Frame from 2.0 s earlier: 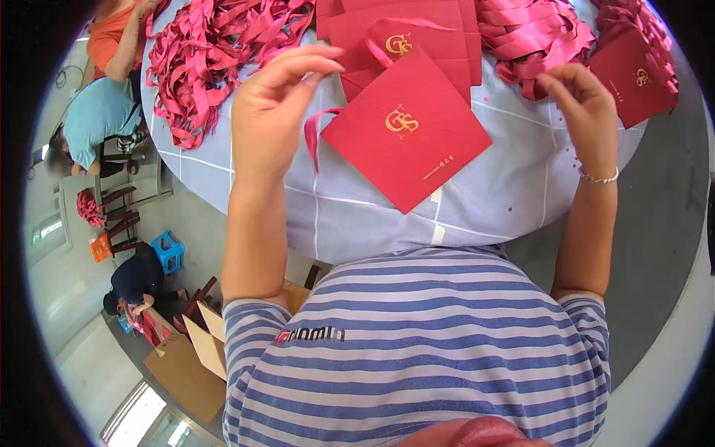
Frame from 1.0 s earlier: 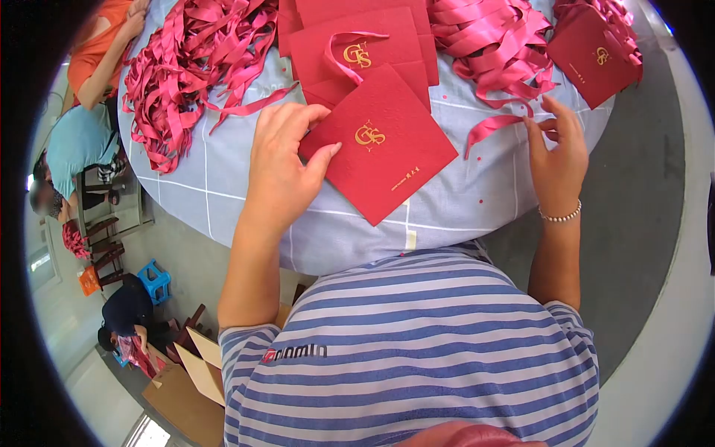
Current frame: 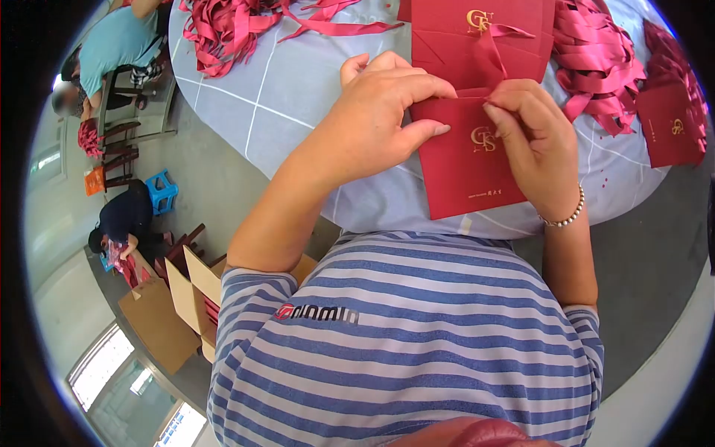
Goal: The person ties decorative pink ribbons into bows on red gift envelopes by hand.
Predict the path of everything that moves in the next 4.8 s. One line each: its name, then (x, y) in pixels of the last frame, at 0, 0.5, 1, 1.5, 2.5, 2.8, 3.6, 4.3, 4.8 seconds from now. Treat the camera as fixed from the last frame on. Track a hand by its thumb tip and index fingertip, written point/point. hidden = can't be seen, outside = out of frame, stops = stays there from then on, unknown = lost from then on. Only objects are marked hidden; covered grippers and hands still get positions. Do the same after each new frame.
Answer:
red paper gift bag with gold logo: (480, 154) (468, 144) (456, 149) (443, 158) (481, 157) (481, 164) (477, 155) (455, 172) (456, 179)
pink satin ribbon: (575, 106) (553, 113) (553, 112) (548, 114) (493, 147) (493, 144) (511, 130) (530, 128) (501, 191)
left hand: (434, 126)/(450, 97) (428, 116)/(438, 88) (428, 117)/(437, 93) (426, 120)/(442, 105) (432, 135)/(434, 140) (434, 136)/(445, 125) (468, 109)/(469, 88) (462, 145)/(468, 114) (467, 169)/(481, 119)
right hand: (491, 110)/(495, 108) (470, 131)/(474, 121) (455, 118)/(461, 112) (444, 118)/(453, 115) (457, 113)/(469, 114) (451, 68)/(447, 71) (561, 143)/(562, 136) (603, 150)/(606, 130) (517, 153)/(518, 145)

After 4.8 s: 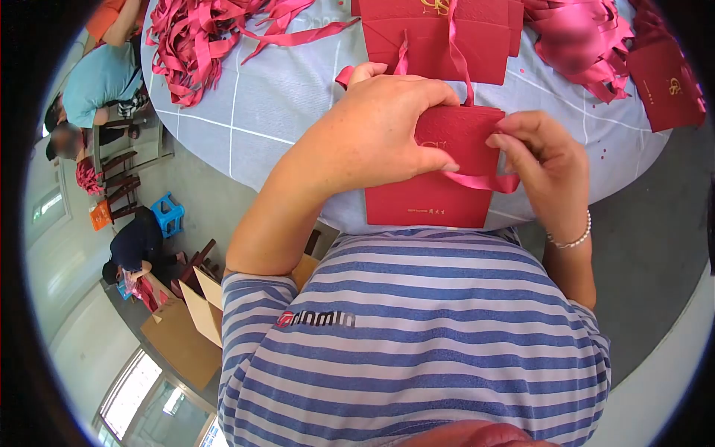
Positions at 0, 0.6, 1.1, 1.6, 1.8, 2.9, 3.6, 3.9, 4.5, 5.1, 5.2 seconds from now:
red paper gift bag with gold logo: (433, 177) (435, 181) (429, 178) (447, 181) (471, 187) (462, 179) (614, 80) (670, 94) stops
red paper gift bag with gold logo: (436, 25) (436, 25) (436, 25) (436, 25) (436, 25) (436, 25) (436, 25) (436, 25) (442, 39) (435, 122) (434, 122)
pink satin ribbon: (486, 182) (459, 167) (455, 167) (480, 172) (488, 188) (419, 78) hidden hidden hidden hidden hidden
left hand: (445, 163)/(453, 107) (451, 131)/(448, 116) (438, 130)/(440, 119) (440, 145)/(441, 133) (450, 165)/(456, 155) (443, 176)/(445, 163) (494, 96)/(526, 22) (464, 94)/(477, 40) (453, 86)/(431, 34) (436, 111)/(434, 41) (435, 110)/(429, 44)
right hand: (499, 138)/(499, 129) (475, 134)/(480, 131) (468, 139)/(474, 134) (497, 120)/(512, 101) (485, 137)/(491, 132) (406, 37)/(414, 55) (659, 131)/(666, 119) (683, 130)/(685, 128) (588, 86)/(599, 64) (583, 107)/(587, 90) (579, 95)/(582, 75)

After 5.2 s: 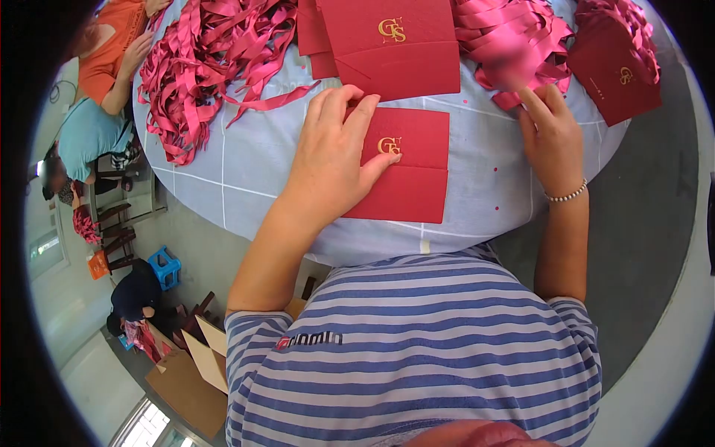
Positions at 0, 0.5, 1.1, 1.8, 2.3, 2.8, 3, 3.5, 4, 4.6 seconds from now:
red paper gift bag with gold logo: (391, 164) (392, 179) (394, 184) (396, 200) (392, 203) (386, 205) (385, 205) (373, 211) (374, 219) (391, 212)
pink satin ribbon: (512, 98) (499, 137) (492, 145) (474, 118) (454, 118) (438, 122) (436, 122) (429, 135) (428, 126) (402, 193)
left hand: (388, 154)/(374, 98) (374, 165)/(350, 124) (363, 174)/(345, 134) (369, 193)/(353, 162) (353, 195)/(345, 160) (351, 198)/(348, 163) (351, 196)/(347, 164) (345, 190)/(347, 167) (349, 189)/(354, 166) (358, 197)/(365, 185)
right hand: (519, 110)/(518, 90) (504, 182)/(496, 148) (467, 211)/(466, 202) (403, 158)/(406, 151) (408, 173)/(410, 168) (371, 186)/(367, 176) (367, 182)/(364, 174) (362, 192)/(360, 187) (366, 189)/(363, 178) (381, 166)/(384, 157)

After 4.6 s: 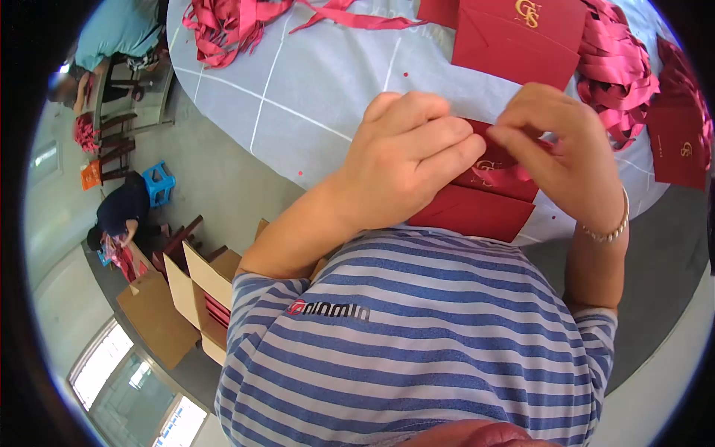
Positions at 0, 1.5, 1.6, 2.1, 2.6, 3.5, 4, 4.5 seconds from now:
red paper gift bag with gold logo: (480, 188) (470, 167) (471, 167) (469, 178) (471, 179) (471, 186) (467, 184) (475, 186)
pink satin ribbon: (512, 174) (511, 116) (514, 120) (505, 177) (496, 161) (496, 168) (513, 154) (498, 160)
left hand: (452, 159)/(477, 150) (475, 124)/(486, 121) (477, 111)/(485, 100) (489, 136)/(490, 116) (493, 140)/(488, 131) (492, 143)/(487, 130) (487, 138)/(481, 129) (492, 140)/(488, 131)
right hand: (501, 137)/(505, 129) (543, 111)/(534, 107) (558, 115)/(554, 108) (564, 183)/(563, 161) (522, 160)/(528, 153) (515, 160)/(525, 155) (508, 157)/(514, 146) (509, 148)/(517, 150)

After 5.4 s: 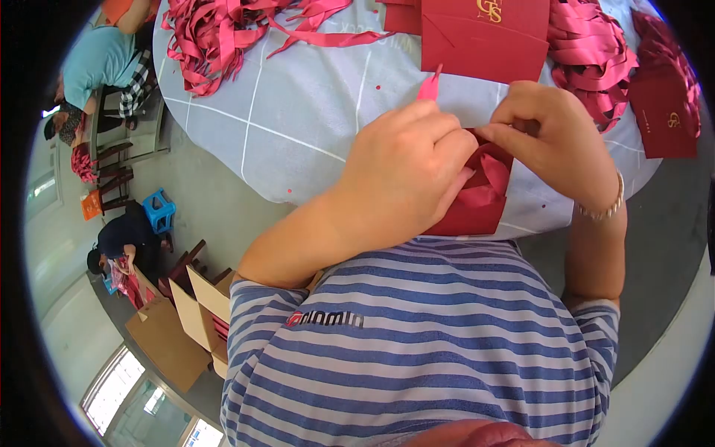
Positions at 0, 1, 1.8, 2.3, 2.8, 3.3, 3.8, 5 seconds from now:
red paper gift bag with gold logo: (467, 190) (492, 200) (538, 191) (480, 133) (468, 143) (472, 147) (473, 178) (459, 179)
pink satin ribbon: (486, 184) (472, 73) (558, 105) (471, 54) (479, 65) (476, 80) (499, 118) (434, 99)
pink satin ribbon: hidden hidden hidden (599, 130) (604, 134) (577, 112) (566, 130) (556, 136)
left hand: (461, 172)/(464, 150) (477, 192)/(480, 180) (519, 150)/(548, 129) (357, 20)/outside (442, 123)/(430, 80) (436, 138)/(424, 91) (449, 158)/(454, 118) (434, 155)/(433, 133)
right hand: (488, 132)/(501, 131) (487, 45)/(474, 54) (577, 232)/(596, 212) (623, 121)/(627, 127) (621, 128)/(621, 131) (545, 138)/(547, 125) (510, 189)/(512, 181) (464, 163)/(463, 153)

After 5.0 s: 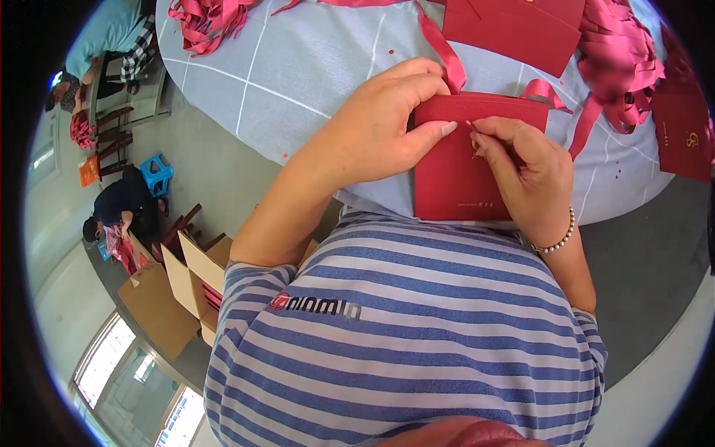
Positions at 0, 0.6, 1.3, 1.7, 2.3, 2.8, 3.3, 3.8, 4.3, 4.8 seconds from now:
red paper gift bag with gold logo: (471, 159) (466, 157) (469, 160) (480, 165) (489, 169) (491, 159) (490, 161) stops
pink satin ribbon: (452, 69) (451, 65) (463, 67) (464, 72) (455, 69) (526, 79) (519, 76) (517, 76) (518, 81) (524, 89)
pink satin ribbon: (583, 129) (584, 130) (587, 124) (600, 116) (509, 137) (507, 135) (532, 146) (533, 168) (528, 171) (508, 185)
left hand: (447, 129)/(448, 105) (447, 124)/(446, 99) (444, 125)/(446, 107) (452, 136)/(456, 119) (452, 141)/(454, 118) (482, 97)/(486, 72) (483, 146)/(501, 90) (471, 157)/(508, 90) (472, 162)/(511, 98) (508, 133)/(501, 105)
right hand: (480, 141)/(480, 131) (469, 122)/(472, 115) (471, 134)/(474, 124) (484, 131)/(488, 114) (469, 31)/(476, 34) (574, 131)/(575, 147) (579, 159)/(590, 139) (588, 196)/(588, 177) (593, 153)/(592, 128) (536, 149)/(543, 142)

